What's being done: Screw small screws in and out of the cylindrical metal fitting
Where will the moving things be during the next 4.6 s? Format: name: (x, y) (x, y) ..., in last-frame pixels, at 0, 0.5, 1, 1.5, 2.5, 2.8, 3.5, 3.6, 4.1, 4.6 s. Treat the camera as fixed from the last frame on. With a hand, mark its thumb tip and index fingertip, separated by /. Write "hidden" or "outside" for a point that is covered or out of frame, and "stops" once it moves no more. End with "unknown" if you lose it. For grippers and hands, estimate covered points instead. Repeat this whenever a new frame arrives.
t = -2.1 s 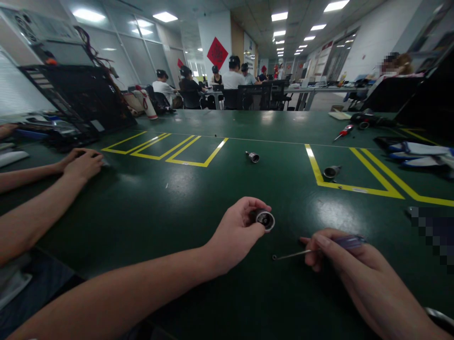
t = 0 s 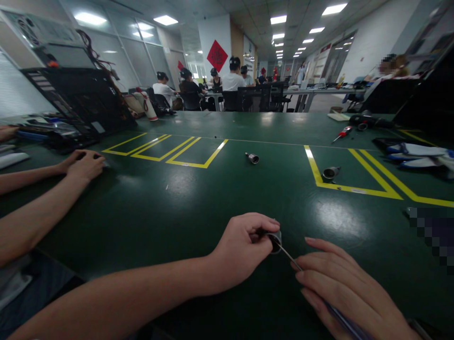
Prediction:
purple-handled screwdriver: (318, 288) (316, 292) (296, 289) (285, 279) (306, 233) (296, 239) (294, 250) (301, 238) (305, 225) (302, 225)
cylindrical metal fitting: (273, 241) (260, 220) (231, 161) (236, 160) (260, 214) (263, 216) (263, 220) (263, 222) (260, 217) (262, 222)
left hand: (271, 241)/(282, 235) (256, 217)/(267, 211) (228, 163)/(233, 163) (237, 164)/(238, 158) (274, 224)/(266, 217) (272, 222)/(269, 220) (264, 222)/(267, 223) (264, 224)/(268, 225) (270, 221)/(266, 220) (264, 225)/(266, 224)
right hand: (312, 293)/(290, 284) (311, 298)/(300, 294) (290, 291)/(287, 294) (292, 297)/(282, 294) (293, 231)/(287, 242) (287, 238)/(279, 241) (284, 251)/(277, 254) (289, 240)/(284, 249) (297, 219)/(287, 229) (297, 215)/(288, 231)

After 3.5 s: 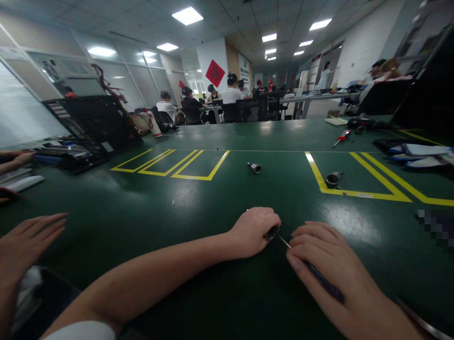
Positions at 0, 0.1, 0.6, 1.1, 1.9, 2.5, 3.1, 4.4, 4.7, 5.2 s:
purple-handled screwdriver: (305, 262) (311, 249) (313, 236) (310, 235) (310, 235) (311, 237) (323, 236) (325, 236) (309, 238) (307, 232)
cylindrical metal fitting: (271, 231) (271, 233) (268, 228) (270, 233) (267, 227) (270, 233) (269, 227) stops
right hand: (295, 264)/(288, 267) (299, 252)/(294, 262) (305, 229)/(296, 240) (304, 225)/(297, 242) (308, 223)/(302, 236) (305, 225)/(299, 240) (312, 223)/(310, 240) (320, 225)/(317, 240) (302, 236)/(290, 237) (306, 223)/(295, 230)

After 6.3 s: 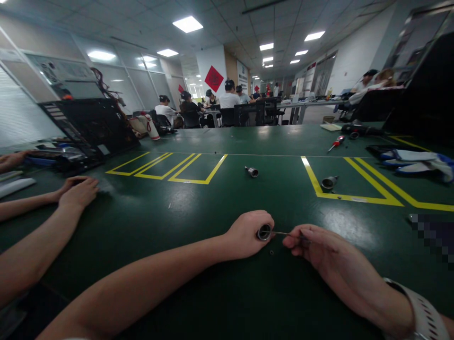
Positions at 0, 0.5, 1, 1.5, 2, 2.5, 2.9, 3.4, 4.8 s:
purple-handled screwdriver: (304, 238) (302, 242) (314, 245) (314, 244) (305, 252) (296, 260) (301, 248) (300, 236) (304, 229)
cylindrical metal fitting: (263, 232) (264, 234) (264, 236) (262, 238) (259, 228) (261, 231) (261, 233) (262, 235) (256, 221)
left hand: (272, 236)/(269, 235) (266, 235)/(269, 235) (265, 232)/(266, 232) (274, 248)/(273, 242) (271, 234)/(264, 230) (265, 232)/(265, 231) (263, 234)/(266, 234) (263, 235)/(267, 238) (267, 227)/(261, 220)
right hand: (301, 228)/(293, 235) (298, 233)/(291, 243) (303, 239)/(300, 255) (305, 234)/(302, 248) (301, 254)/(290, 260) (289, 267)/(274, 260) (292, 250)/(280, 252) (297, 228)/(291, 240) (298, 229)/(294, 229)

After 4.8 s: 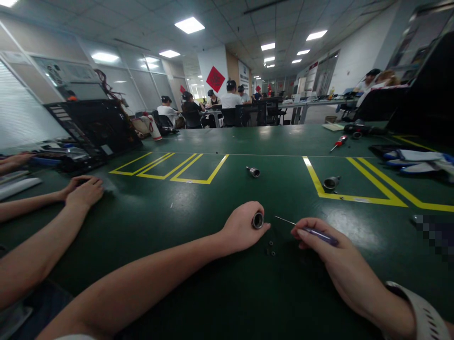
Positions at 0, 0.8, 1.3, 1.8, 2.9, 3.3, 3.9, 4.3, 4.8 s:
purple-handled screwdriver: (305, 229) (305, 228) (304, 228) (303, 228) (326, 235) (321, 253) (311, 241) stops
cylindrical metal fitting: (257, 220) (252, 219) hidden hidden (230, 176) stops
cylindrical metal fitting: (254, 172) (254, 172) (254, 172) (254, 172) (282, 208) (273, 234) (269, 233) (269, 229) (268, 228)
left hand: (268, 227)/(263, 220) (283, 251)/(279, 248) (253, 196)/(249, 197) (241, 176)/(238, 179) (284, 219)/(285, 204) (283, 248)/(277, 231) (276, 238)/(274, 235) (273, 235)/(273, 232) (268, 234)/(272, 229)
right hand: (300, 229)/(296, 229) (296, 226)/(293, 227) (296, 226)/(292, 227) (296, 226)/(291, 227) (324, 226)/(320, 241) (310, 242)/(309, 265) (306, 229)/(302, 247) (307, 226)/(305, 243) (308, 227)/(305, 243)

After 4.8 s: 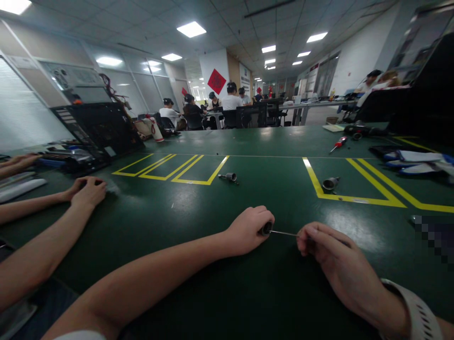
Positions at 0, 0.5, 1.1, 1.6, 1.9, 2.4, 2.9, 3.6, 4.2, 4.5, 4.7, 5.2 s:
purple-handled screwdriver: (311, 239) (314, 241) (320, 241) (300, 246) (303, 229) (302, 243) (300, 226) (301, 227) (307, 234) (297, 227) (274, 249) (300, 262)
cylindrical metal fitting: (266, 228) (264, 227) (265, 232) (266, 225) (267, 229) (266, 227) (266, 225) (265, 223) (261, 218) (256, 210) (247, 199) (257, 208)
left hand: (267, 234)/(270, 229) (269, 235)/(270, 228) (271, 244)/(275, 230) (267, 235)/(272, 228) (267, 236)/(274, 231) (267, 234)/(272, 230) (265, 232)/(272, 228) (265, 228)/(271, 227) (262, 226)/(267, 220) (260, 215)/(260, 205) (253, 204)/(252, 195) (263, 215)/(264, 205)
right hand: (305, 227)/(302, 242) (304, 227)/(305, 246) (316, 226)/(317, 246) (290, 244)/(288, 256) (298, 218)/(294, 235) (292, 237)/(288, 251) (298, 214)/(294, 227) (302, 214)/(296, 228) (298, 221)/(298, 238) (290, 230)/(285, 230) (274, 259)/(263, 255) (296, 275)/(285, 275)

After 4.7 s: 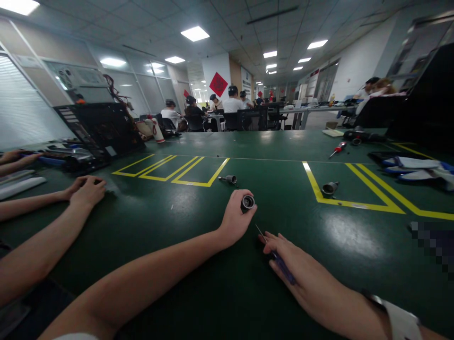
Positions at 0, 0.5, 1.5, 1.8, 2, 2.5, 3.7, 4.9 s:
purple-handled screwdriver: (273, 253) (300, 267) (301, 243) (300, 236) (302, 237) (310, 244) (320, 229) (315, 230)
cylindrical metal fitting: (247, 202) (257, 211) (267, 236) (266, 235) (266, 235) (264, 230) (239, 210) hidden
left hand: (253, 207)/(253, 198) (263, 219)/(264, 208) (266, 238)/(271, 237) (265, 238)/(271, 237) (265, 238)/(271, 237) (266, 235)/(269, 233) (267, 235)/(263, 233) (232, 181)/(229, 174)
right hand: (274, 264)/(263, 259) (296, 280)/(285, 280) (293, 234)/(290, 251) (298, 225)/(294, 240) (300, 225)/(296, 240) (302, 234)/(305, 252) (315, 218)/(316, 228) (308, 218)/(308, 230)

